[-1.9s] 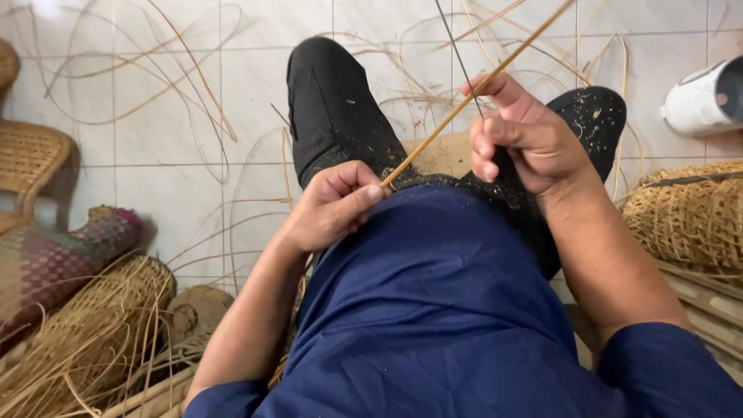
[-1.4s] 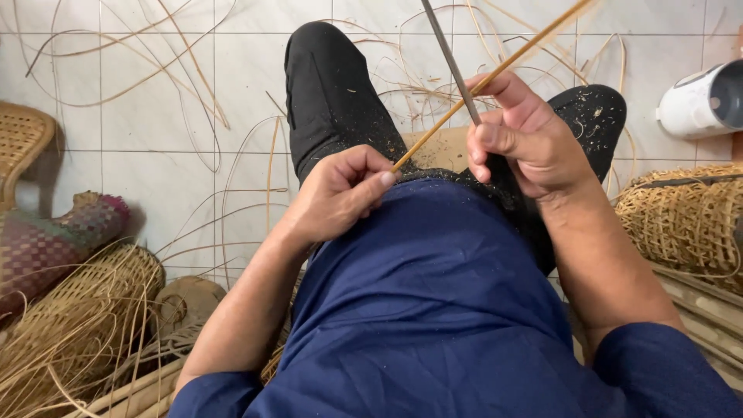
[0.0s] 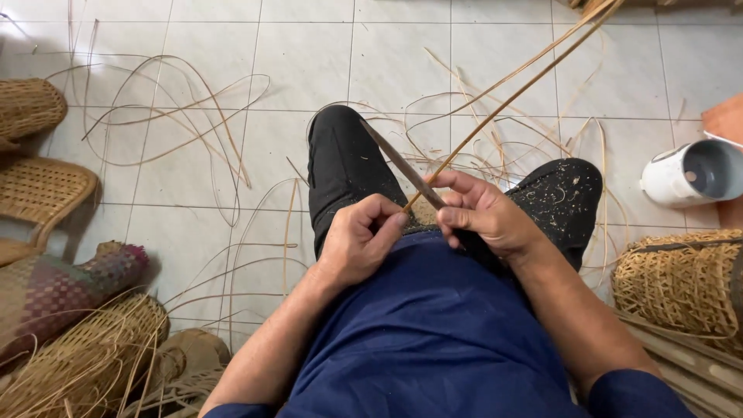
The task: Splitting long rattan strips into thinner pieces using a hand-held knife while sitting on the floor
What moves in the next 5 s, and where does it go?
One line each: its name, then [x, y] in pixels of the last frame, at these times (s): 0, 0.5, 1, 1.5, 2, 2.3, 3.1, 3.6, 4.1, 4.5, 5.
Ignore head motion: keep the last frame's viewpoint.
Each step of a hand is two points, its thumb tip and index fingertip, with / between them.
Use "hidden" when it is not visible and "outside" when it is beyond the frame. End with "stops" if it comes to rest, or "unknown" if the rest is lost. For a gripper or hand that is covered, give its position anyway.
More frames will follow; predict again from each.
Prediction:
black-handled knife: [427, 193] [469, 148] [415, 213] [434, 188] [461, 151] [451, 161] [418, 155] [408, 135] [400, 143] [405, 147] [428, 142]
long thin rattan strip: [441, 167] [451, 161] [436, 182] [442, 172] [448, 169] [442, 173] [439, 127] [442, 106] [431, 116] [433, 125] [439, 132]
left hand: [401, 219]/[403, 224] [404, 221]/[406, 228] [413, 214]/[409, 222] [403, 216]/[407, 222] [395, 230]/[398, 238] [403, 226]/[410, 218] [420, 171]/[427, 180] [407, 150]/[419, 160] [412, 154]/[419, 166] [421, 165]/[425, 178] [411, 168]/[418, 164]
right hand: [440, 215]/[425, 180] [480, 177]/[467, 130] [430, 233]/[407, 192] [447, 208]/[425, 168] [475, 173]/[460, 138] [463, 184]/[449, 151] [431, 182]/[421, 126] [425, 162]/[413, 101] [421, 172]/[410, 111] [429, 182]/[415, 120] [434, 172]/[430, 121]

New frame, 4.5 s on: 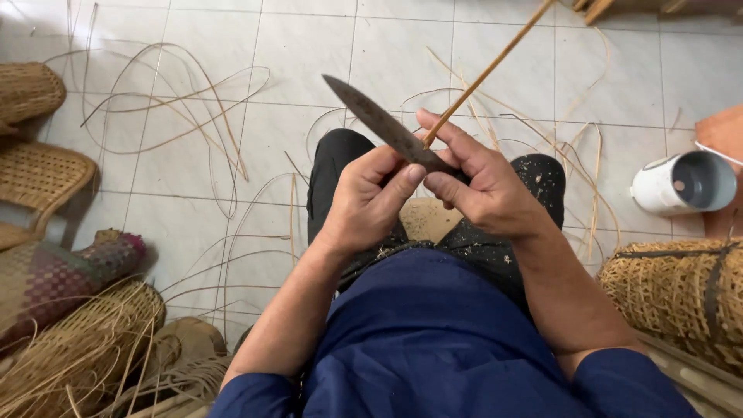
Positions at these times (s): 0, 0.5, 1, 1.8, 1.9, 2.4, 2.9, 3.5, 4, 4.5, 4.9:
black-handled knife: [409, 146] [431, 143] [422, 171] [475, 135] [443, 159] [474, 138] [506, 129] [448, 152] [473, 147] [423, 190] [423, 195]
long thin rattan strip: [438, 125] [443, 132] [444, 148] [442, 140] [440, 136] [433, 148] [448, 156] [461, 135] [443, 164] [440, 158] [443, 166]
left hand: [425, 165]/[428, 178] [414, 168]/[421, 164] [418, 178]/[428, 194] [410, 181]/[422, 166] [407, 180]/[420, 164] [405, 187]/[417, 161] [416, 197]/[427, 171] [421, 195]/[428, 169] [417, 196]/[425, 181] [416, 189]/[427, 199] [422, 191]/[427, 205]
right hand: [431, 182]/[419, 120] [436, 172]/[434, 122] [438, 201]/[432, 143] [477, 152]/[462, 109] [451, 191]/[435, 134] [447, 176]/[451, 153] [471, 140]/[477, 152] [435, 168]/[446, 172] [458, 148]/[464, 155] [436, 216]/[410, 175] [440, 221]/[411, 172]

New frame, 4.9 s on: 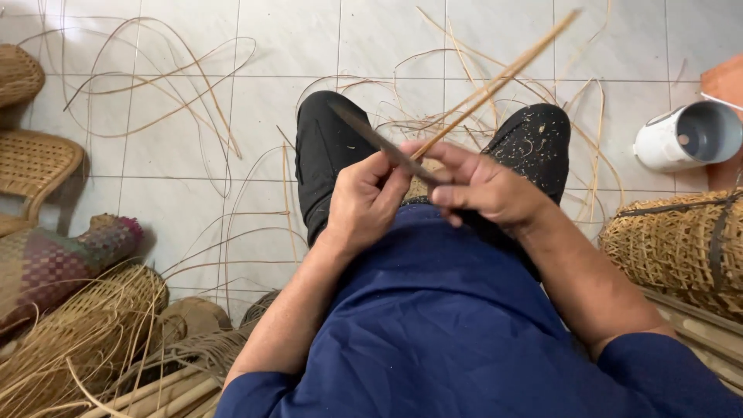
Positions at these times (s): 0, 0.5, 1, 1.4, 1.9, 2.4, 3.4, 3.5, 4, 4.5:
black-handled knife: [416, 170] [485, 164] [489, 162] [407, 175] [409, 172] [414, 177] [493, 97] [468, 154] [487, 92] [484, 127]
left hand: [414, 165]/[420, 180] [405, 164]/[412, 163] [402, 171]/[408, 169] [407, 158]/[415, 176] [395, 172]/[404, 176] [388, 175]/[393, 170] [389, 184]/[397, 190] [391, 180]/[400, 184] [395, 192]/[403, 193] [400, 186]/[404, 194]
right hand: [433, 196]/[403, 146] [473, 144]/[447, 96] [474, 136]/[449, 88] [424, 199]/[394, 148] [426, 197]/[398, 150] [429, 196]/[402, 150] [496, 112]/[478, 55] [461, 151]/[438, 100] [489, 106]/[477, 56] [482, 132]/[460, 86]

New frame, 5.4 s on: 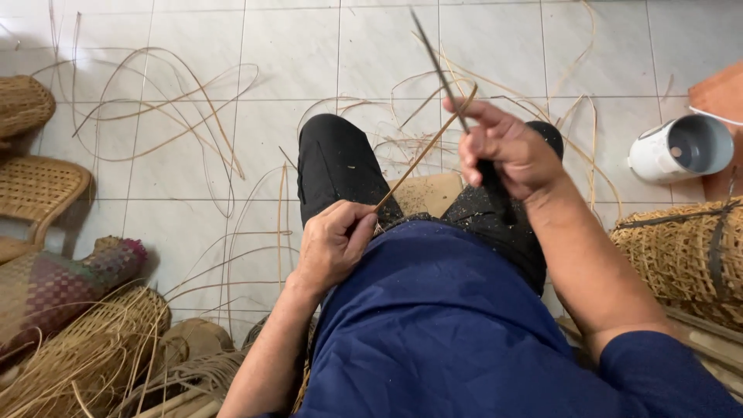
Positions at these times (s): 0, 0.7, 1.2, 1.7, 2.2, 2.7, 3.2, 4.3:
black-handled knife: [464, 125] [439, 140] [429, 149] [420, 161] [408, 161] [397, 155] [396, 153] [431, 153]
long thin rattan strip: [423, 154] [423, 145] [432, 128] [425, 133] [420, 133] [415, 127] [417, 131] [419, 143]
left hand: [373, 216]/[376, 214] [394, 181]/[411, 159] [405, 175]/[415, 159] [400, 173]/[407, 170] [411, 173]/[420, 167] [405, 165]/[409, 164] [403, 169]/[405, 165] [398, 176]/[405, 173]
right hand: [469, 141]/[450, 98] [446, 160]/[431, 111] [435, 171]/[418, 126] [426, 184]/[403, 133] [421, 186]/[404, 133] [418, 183]/[400, 130] [415, 184]/[394, 137] [440, 171]/[419, 126]

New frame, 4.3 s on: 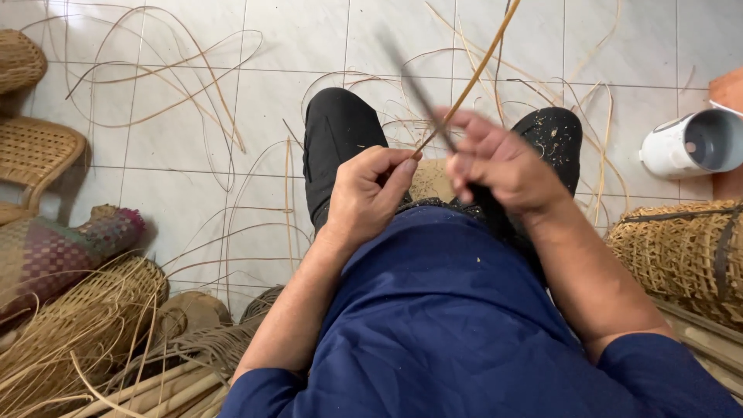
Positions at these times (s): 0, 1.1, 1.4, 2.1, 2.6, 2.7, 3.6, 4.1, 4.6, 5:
black-handled knife: [447, 142] [477, 124] [429, 159] [478, 179] [468, 198] [488, 152] [447, 143] [523, 136] [509, 147] [513, 101]
long thin rattan strip: [435, 131] [442, 133] [441, 126] [442, 133] [447, 135] [446, 132] [447, 127] [455, 126] [454, 132] [453, 125]
left hand: [412, 164]/[419, 161] [400, 171]/[412, 164] [417, 156]/[426, 159] [405, 170]/[413, 164] [416, 173]/[422, 165] [415, 172]/[421, 167] [418, 166]/[422, 162] [397, 186]/[400, 183] [400, 187]/[402, 189] [393, 189]/[397, 190]
right hand: [455, 161]/[436, 113] [484, 141]/[464, 98] [437, 181]/[417, 136] [469, 159]/[444, 108] [451, 178]/[427, 130] [483, 140]/[462, 91] [450, 163]/[436, 112] [518, 114]/[512, 51] [507, 127]/[485, 78] [515, 111]/[502, 53]

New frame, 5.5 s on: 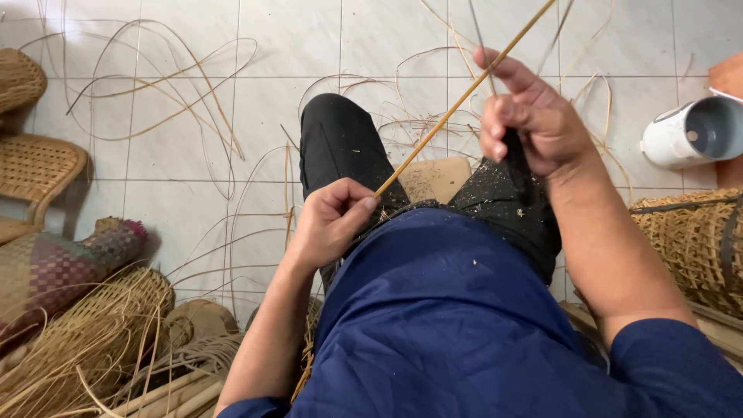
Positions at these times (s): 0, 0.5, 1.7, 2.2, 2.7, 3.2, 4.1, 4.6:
black-handled knife: [495, 95] [485, 103] [436, 149] [417, 157] [405, 158] [435, 136] [404, 159] [421, 151]
long thin rattan strip: [437, 128] [434, 132] [429, 142] [427, 133] [418, 135] [420, 136] stops
left hand: [370, 203]/[375, 201] [354, 220]/[357, 223] [396, 188]/[403, 185] [421, 171]/[424, 155] [417, 167]/[420, 174] [407, 168]/[416, 153] [416, 169]/[422, 174] [405, 165]/[412, 161]
right hand: [497, 109]/[482, 52] [498, 115]/[473, 73] [445, 166]/[422, 128] [425, 182]/[406, 139] [422, 186]/[409, 132] [436, 153]/[423, 118] [424, 188]/[409, 132] [428, 172]/[408, 127]

